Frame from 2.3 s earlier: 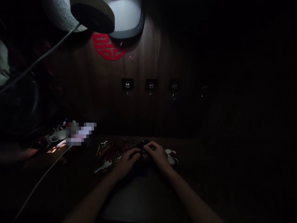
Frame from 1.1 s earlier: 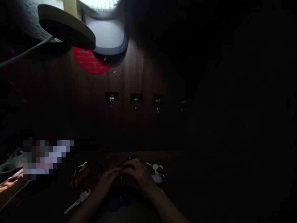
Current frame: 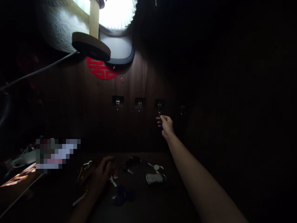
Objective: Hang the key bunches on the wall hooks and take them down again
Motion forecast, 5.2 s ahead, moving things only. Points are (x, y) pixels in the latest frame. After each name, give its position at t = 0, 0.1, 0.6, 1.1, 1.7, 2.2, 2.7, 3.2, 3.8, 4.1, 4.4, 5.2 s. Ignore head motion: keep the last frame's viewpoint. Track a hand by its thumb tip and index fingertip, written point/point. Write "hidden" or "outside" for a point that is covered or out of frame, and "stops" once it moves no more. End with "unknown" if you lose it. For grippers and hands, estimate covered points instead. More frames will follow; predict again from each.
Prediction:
key bunch with thin reddish strap: hidden hidden hidden (124, 176) (124, 176) (124, 176) (126, 177) (122, 175) (128, 169) (133, 167) (142, 162) (163, 130)
left hand: (110, 163)/(112, 159) (110, 163)/(112, 159) (110, 163)/(112, 159) (105, 162)/(107, 157) (115, 174)/(117, 173) (117, 173)/(117, 171) (118, 177)/(118, 175) (119, 171)/(119, 171) (123, 173)/(122, 158) (123, 174)/(124, 171) (122, 174)/(124, 171) (115, 168)/(117, 167)
right hand: (160, 115)/(162, 117) (159, 117)/(161, 118) (157, 138)/(159, 136) (136, 159)/(134, 154) (133, 169)/(131, 169) (136, 165)/(133, 165) (130, 169)/(128, 169) (123, 170)/(121, 169) (129, 160)/(128, 159) (136, 156)/(136, 154) (147, 150)/(146, 149) (162, 120)/(163, 123)

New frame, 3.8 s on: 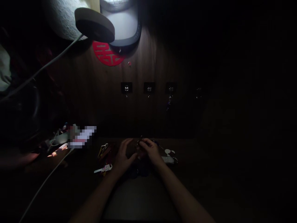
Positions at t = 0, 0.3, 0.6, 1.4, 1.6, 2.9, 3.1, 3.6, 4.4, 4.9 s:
key bunch with thin reddish strap: (139, 147) (144, 145) (152, 143) (174, 113) (174, 108) (168, 111) stops
left hand: (135, 153)/(133, 141) (135, 154)/(137, 152) (135, 154)/(137, 152) (128, 149)/(130, 149) (128, 149)/(130, 149) (128, 150)/(130, 150) (129, 153)/(132, 151) (143, 161)/(146, 156) (133, 154)/(135, 153) (133, 152)/(135, 148)
right hand: (140, 142)/(140, 142) (147, 138)/(147, 137) (158, 133)/(157, 133) (174, 104)/(174, 107) (171, 100)/(172, 102) (167, 134)/(166, 133) (158, 138)/(158, 136) (150, 147)/(146, 146) (144, 151)/(141, 148) (140, 150)/(137, 150)

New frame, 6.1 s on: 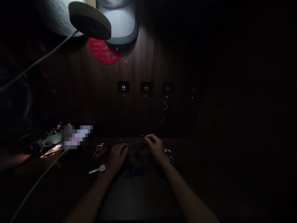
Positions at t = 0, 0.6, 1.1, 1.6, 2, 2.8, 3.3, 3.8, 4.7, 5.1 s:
key bunch with red tag: (140, 149) (165, 115) (165, 112) (161, 115) (163, 117) stops
key bunch with blue fobs: (133, 171) (133, 171) (133, 171) (133, 171) (133, 171) (130, 161) (133, 158) (131, 158) (130, 153) (130, 153)
left hand: (127, 148)/(129, 147) (123, 147)/(125, 148) (124, 147)/(125, 149) (123, 148)/(125, 149) (122, 149)/(125, 148) (123, 151)/(125, 150) (131, 157)/(132, 153) (128, 152)/(129, 151) (126, 149)/(127, 150) (127, 149)/(128, 150)
right hand: (145, 138)/(145, 139) (171, 104)/(171, 106) (172, 100)/(172, 101) (166, 114)/(166, 116) (144, 143)/(143, 143) (134, 159)/(134, 159) (134, 153)/(134, 155) (133, 151)/(133, 153) stops

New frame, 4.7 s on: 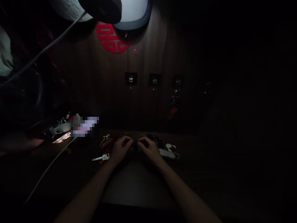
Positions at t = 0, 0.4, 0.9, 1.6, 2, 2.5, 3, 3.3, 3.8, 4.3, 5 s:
key bunch with blue fobs: (135, 146) (135, 145) (141, 147) (173, 112) (175, 98) stops
small key ring with brown tag: hidden hidden hidden hidden hidden hidden (126, 135) (126, 135) (126, 135) (128, 134) (137, 136)
left hand: (132, 141)/(132, 142) (133, 141)/(133, 143) (134, 145)/(135, 144) (130, 143)/(132, 142) (130, 144)/(132, 143) (129, 143)/(131, 141) (111, 132)/(112, 130) (111, 135)/(113, 132) (117, 141)/(117, 139) (126, 138)/(129, 132) (136, 136)/(137, 134)
right hand: (138, 143)/(137, 143) (137, 144)/(137, 144) (145, 139)/(146, 139) (177, 104)/(177, 105) (183, 91)/(183, 90) (179, 96)/(180, 95) (167, 119)/(167, 119) (169, 137)/(167, 137) (161, 142)/(158, 141) (152, 143)/(149, 142) (153, 142)/(149, 140)

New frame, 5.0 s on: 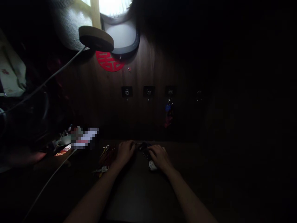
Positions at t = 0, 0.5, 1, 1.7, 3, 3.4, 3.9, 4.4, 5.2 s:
small key ring with brown tag: (135, 146) (143, 154) (144, 152) (127, 113) (127, 105) stops
small brass key bunch: hidden hidden hidden hidden hidden hidden hidden (122, 151) (136, 151)
left hand: (134, 146)/(136, 144) (141, 151)/(145, 153) (142, 152)/(143, 151) (125, 108)/(126, 109) (115, 126)/(116, 125) (113, 151)/(116, 149) (115, 154)/(117, 148) (123, 151)/(123, 150) (134, 148)/(134, 149)
right hand: (151, 151)/(147, 149) (146, 149)/(143, 149) (146, 150)/(145, 151) (147, 147)/(145, 147) (146, 149)/(144, 149) (145, 150)/(143, 150) (145, 151)/(143, 151) (145, 151)/(142, 151) (139, 154)/(138, 146)

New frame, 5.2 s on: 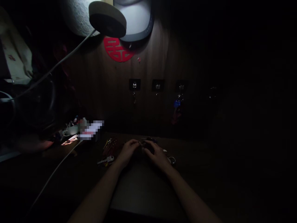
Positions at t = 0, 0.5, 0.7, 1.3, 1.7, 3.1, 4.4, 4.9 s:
small brass key bunch: (142, 146) (139, 149) (139, 150) (143, 147) (147, 150) (144, 149) (134, 97) (136, 100)
left hand: (140, 143)/(140, 144) (136, 150)/(140, 145) (134, 153)/(142, 148) (141, 145)/(143, 144) (145, 148)/(146, 145) (143, 146)/(146, 142) (134, 92)/(133, 94) (135, 98)/(132, 101)
right hand: (145, 149)/(143, 141) (149, 145)/(146, 143) (149, 145)/(146, 143) (147, 146)/(145, 146) (146, 147)/(149, 148) (148, 145)/(147, 146) (152, 143)/(148, 142) (152, 144)/(148, 143)

